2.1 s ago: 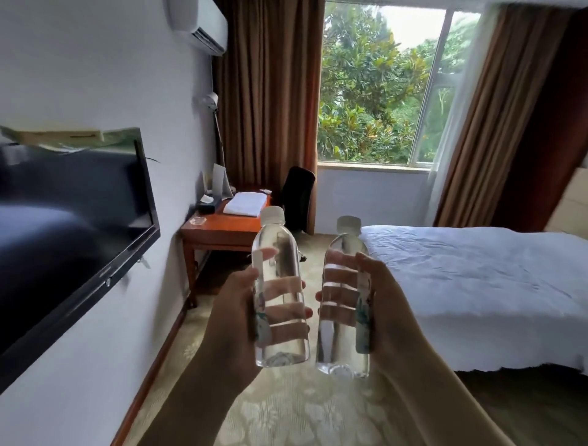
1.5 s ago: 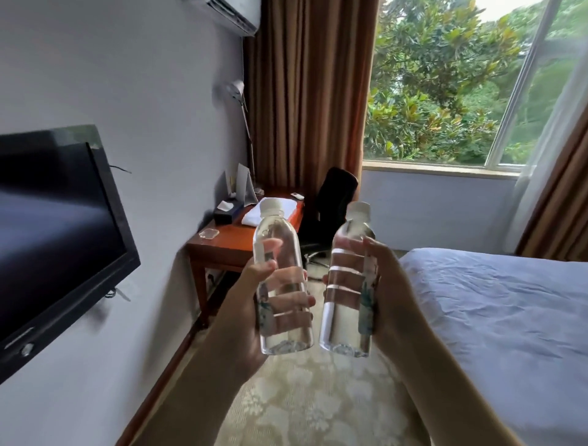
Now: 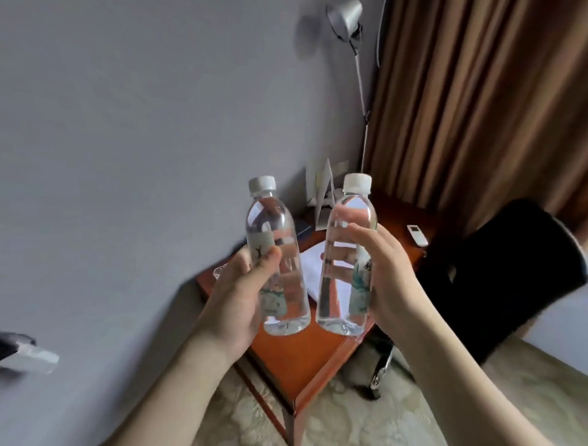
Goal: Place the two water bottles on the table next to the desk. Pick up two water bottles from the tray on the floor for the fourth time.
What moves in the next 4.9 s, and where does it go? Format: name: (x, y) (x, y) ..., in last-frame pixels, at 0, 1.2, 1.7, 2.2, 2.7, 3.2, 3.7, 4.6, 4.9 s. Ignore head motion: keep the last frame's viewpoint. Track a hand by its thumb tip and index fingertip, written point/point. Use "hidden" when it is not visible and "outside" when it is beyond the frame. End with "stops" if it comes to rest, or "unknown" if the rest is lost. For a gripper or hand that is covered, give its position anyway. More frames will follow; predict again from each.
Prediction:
clear water bottle with white cap: (277, 261) (239, 284) (239, 288) (232, 281) (231, 279) (232, 271) hidden hidden hidden
clear water bottle with white cap: (348, 259) (256, 274) (256, 282) (248, 273) (247, 270) (245, 265) (245, 265) hidden hidden
left hand: (282, 251)/(291, 247) (250, 290)/(233, 280) (251, 297)/(235, 285) (242, 290)/(231, 282) (241, 289)/(229, 283) (238, 282)/(218, 277) (122, 265)/(115, 255) unknown
right hand: (346, 232)/(333, 221) (254, 281)/(253, 265) (257, 296)/(252, 279) (248, 290)/(249, 276) (245, 287)/(246, 274) (250, 275)/(257, 254) (161, 230)/(148, 220) unknown

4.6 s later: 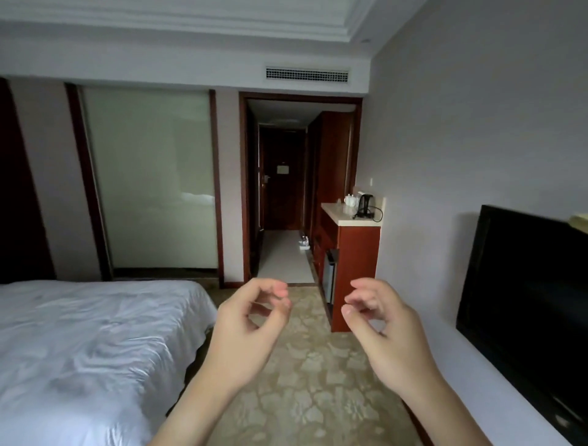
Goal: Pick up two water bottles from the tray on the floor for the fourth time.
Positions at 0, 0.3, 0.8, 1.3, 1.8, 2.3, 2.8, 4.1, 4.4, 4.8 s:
left hand: (289, 303)/(293, 295) (298, 257)/(297, 254) (283, 208)/(282, 208) (270, 192)/(271, 191) (279, 188)/(280, 187) (273, 182)/(274, 181) (276, 179)/(277, 178) (282, 174)/(283, 173) (286, 176)/(286, 175) (290, 177)/(290, 176)
right hand: (342, 312)/(346, 291) (327, 254)/(329, 243) (298, 212)/(298, 205) (284, 191)/(284, 187) (290, 188)/(290, 185) (285, 182)/(286, 179) (286, 178)/(287, 176) (289, 173)/(290, 172) (291, 175)/(292, 174) (294, 176)/(295, 175)

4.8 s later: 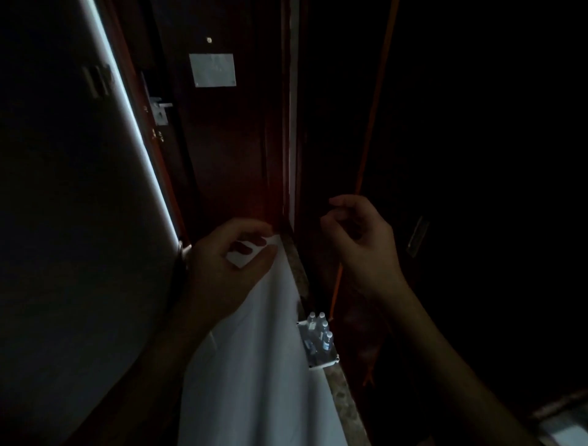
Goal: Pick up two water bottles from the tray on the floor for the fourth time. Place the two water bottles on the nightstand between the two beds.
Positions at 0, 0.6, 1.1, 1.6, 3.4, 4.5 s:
clear water bottle with white cap: (311, 348) (311, 348) (311, 348) (312, 345) (315, 179) (433, 188)
clear water bottle with white cap: (328, 342) (328, 342) (328, 342) (328, 342) (345, 163) (400, 188)
left hand: (271, 246)/(272, 227) (295, 219)/(296, 214) (316, 266)/(316, 265) (312, 332)/(313, 328) (316, 167)/(319, 165) (382, 129)/(406, 159)
right hand: (323, 220)/(326, 202) (323, 219)/(323, 208) (335, 277)/(340, 273) (319, 329)/(329, 326) (335, 164)/(346, 156) (381, 163)/(414, 163)

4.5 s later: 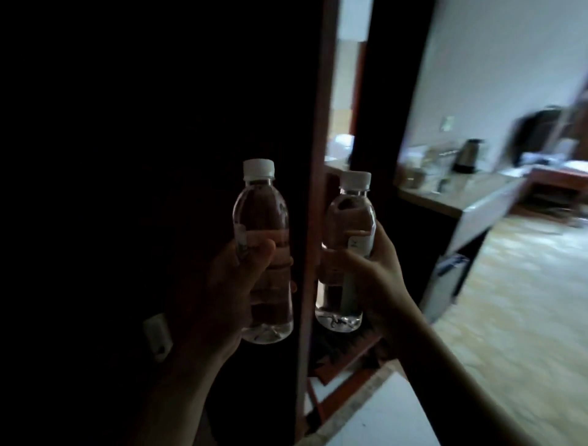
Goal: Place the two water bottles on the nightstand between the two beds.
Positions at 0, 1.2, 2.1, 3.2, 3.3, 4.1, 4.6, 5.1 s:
clear water bottle with white cap: (263, 256) outside outside outside outside outside outside outside
clear water bottle with white cap: (346, 255) outside outside outside outside outside outside outside
left hand: (276, 244)/(285, 248) outside outside outside outside outside outside outside
right hand: (321, 262)/(336, 232) outside outside outside outside outside outside outside

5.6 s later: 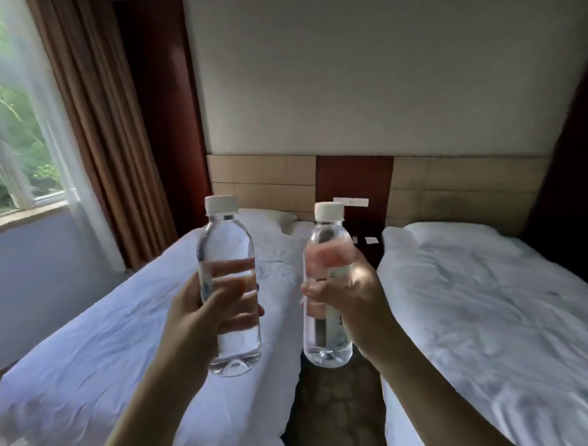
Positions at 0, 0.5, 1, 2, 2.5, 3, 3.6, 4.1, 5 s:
clear water bottle with white cap: (229, 289) (339, 209) (337, 180) (345, 153) (347, 153) (357, 159) (356, 194) (353, 215) (353, 224)
clear water bottle with white cap: (328, 287) (395, 212) (371, 185) (364, 155) (359, 156) (368, 164) (365, 196) (362, 215) (361, 227)
left hand: (246, 285)/(245, 265) (349, 208)/(345, 203) (344, 179)/(344, 175) (348, 152)/(348, 152) (349, 153)/(350, 153) (359, 160)/(359, 159) (359, 196)/(357, 193) (356, 217)/(353, 214) (355, 226)/(353, 223)
right hand: (306, 290)/(313, 256) (381, 210)/(386, 200) (362, 183)/(367, 179) (358, 155)/(363, 153) (355, 157)/(358, 154) (364, 166)/(367, 162) (361, 197)/(364, 195) (357, 218)/(361, 212) (357, 228)/(360, 228)

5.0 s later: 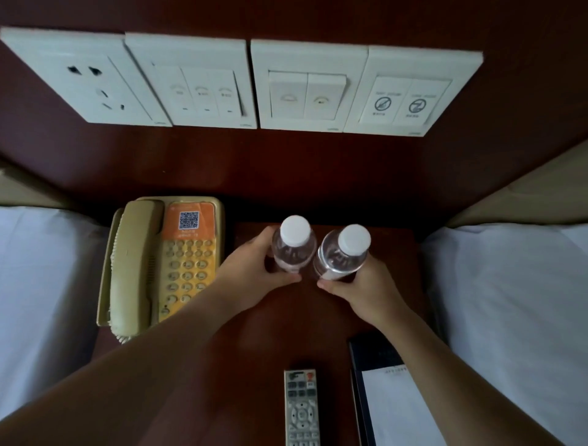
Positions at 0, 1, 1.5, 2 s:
clear water bottle with white cap: (293, 246) (298, 215) (298, 215) (311, 194)
clear water bottle with white cap: (342, 253) (343, 216) (341, 219) (377, 215)
left hand: (303, 279)/(292, 234) (310, 253)/(300, 216) (314, 260)/(299, 216) (354, 202)/(307, 100)
right hand: (316, 287)/(331, 249) (315, 257)/(327, 221) (311, 264)/(329, 212) (346, 214)/(402, 107)

